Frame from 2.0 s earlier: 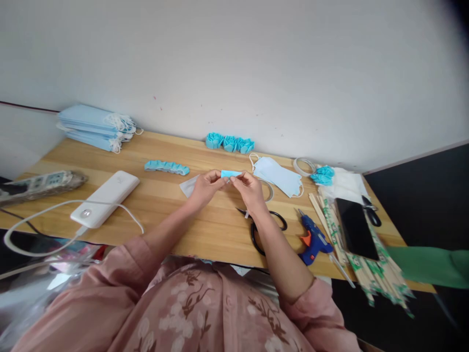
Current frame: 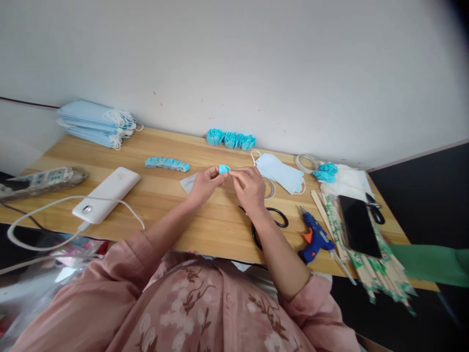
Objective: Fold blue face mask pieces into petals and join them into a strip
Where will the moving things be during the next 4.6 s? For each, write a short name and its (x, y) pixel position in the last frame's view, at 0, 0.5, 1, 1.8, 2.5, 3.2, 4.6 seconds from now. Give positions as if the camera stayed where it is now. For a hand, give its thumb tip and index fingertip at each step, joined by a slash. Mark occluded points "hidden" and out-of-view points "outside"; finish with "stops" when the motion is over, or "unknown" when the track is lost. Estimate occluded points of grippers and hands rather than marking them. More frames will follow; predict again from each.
right hand: (235, 176)/(226, 174) (237, 172)/(234, 165) (239, 172)/(235, 165) (239, 175)/(235, 168) (237, 177)/(233, 172) (235, 181)/(233, 182) (241, 175)/(240, 163)

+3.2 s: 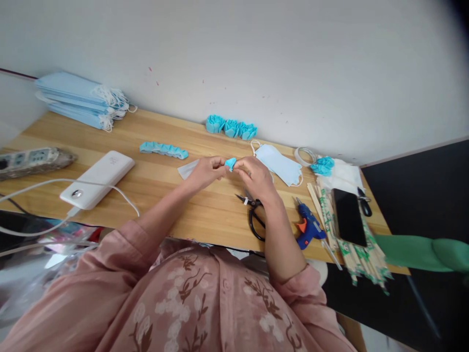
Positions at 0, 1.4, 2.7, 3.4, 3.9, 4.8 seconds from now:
right hand: (236, 170)/(233, 171) (242, 164)/(241, 151) (233, 168)/(231, 154) (232, 169)/(229, 155) (235, 168)/(231, 152) (236, 164)/(235, 150)

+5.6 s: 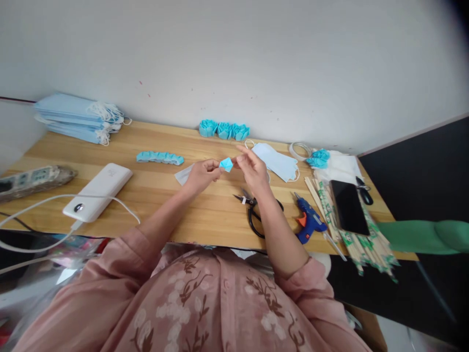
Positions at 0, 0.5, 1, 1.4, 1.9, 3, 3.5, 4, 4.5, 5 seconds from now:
black scissors: (256, 207) (256, 207) (256, 207) (256, 207) (256, 207) (254, 202) stops
right hand: (240, 153)/(236, 144) (259, 189)/(255, 190) (248, 196)/(245, 198) (248, 195)/(247, 198) (246, 199)/(241, 201) (245, 204)/(242, 205) (245, 214)/(240, 201) (251, 199)/(249, 184) (241, 195)/(240, 197) (244, 193)/(239, 192)

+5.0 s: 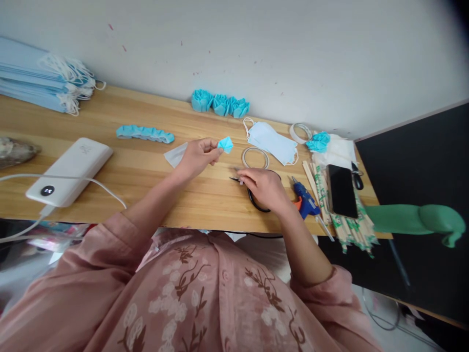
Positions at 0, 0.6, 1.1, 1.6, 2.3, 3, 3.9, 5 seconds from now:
small white tape piece: hidden (237, 172) (251, 149) (233, 143) (229, 142) (226, 143) (227, 140) hidden
right hand: (243, 177)/(237, 176) (241, 176)/(238, 178) (254, 150)/(248, 151) (236, 146)/(229, 145) (235, 147)/(228, 146) (231, 146)/(225, 145) (243, 136)/(233, 136) (232, 142)/(231, 152)

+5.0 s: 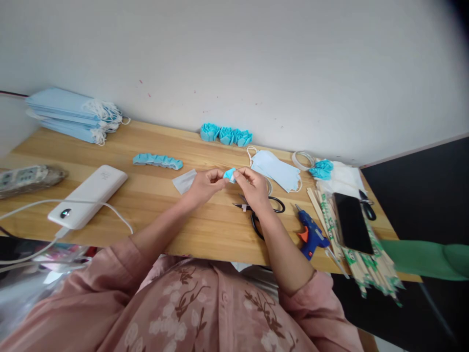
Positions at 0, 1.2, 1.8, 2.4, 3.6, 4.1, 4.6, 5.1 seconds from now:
small white tape piece: hidden hidden hidden hidden (245, 201) (247, 201) (248, 200) (240, 182)
right hand: (234, 172)/(234, 180) (229, 177)/(233, 181) (230, 177)/(233, 180) (226, 181)/(229, 183) (255, 205)/(249, 203) (246, 206)/(242, 207) (250, 202)/(248, 203) (241, 181)/(237, 183)

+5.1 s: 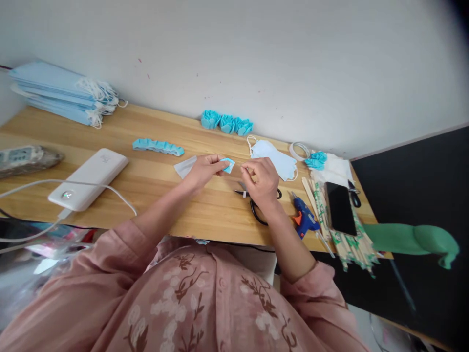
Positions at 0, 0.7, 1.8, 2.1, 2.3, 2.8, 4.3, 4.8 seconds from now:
small blue mask piece: (228, 165) (229, 167) (230, 170) (230, 170) (229, 169) (230, 171) (229, 169) (238, 167)
small white tape piece: (243, 168) hidden (235, 172) (234, 173) (233, 173) (233, 173) (231, 172) (239, 171)
right hand: (244, 168)/(239, 169) (253, 192)/(250, 195) (241, 174)/(234, 175) (240, 175)/(232, 175) (241, 176)/(233, 176) (239, 175)/(231, 176) (242, 172)/(238, 164) (241, 171)/(242, 160)

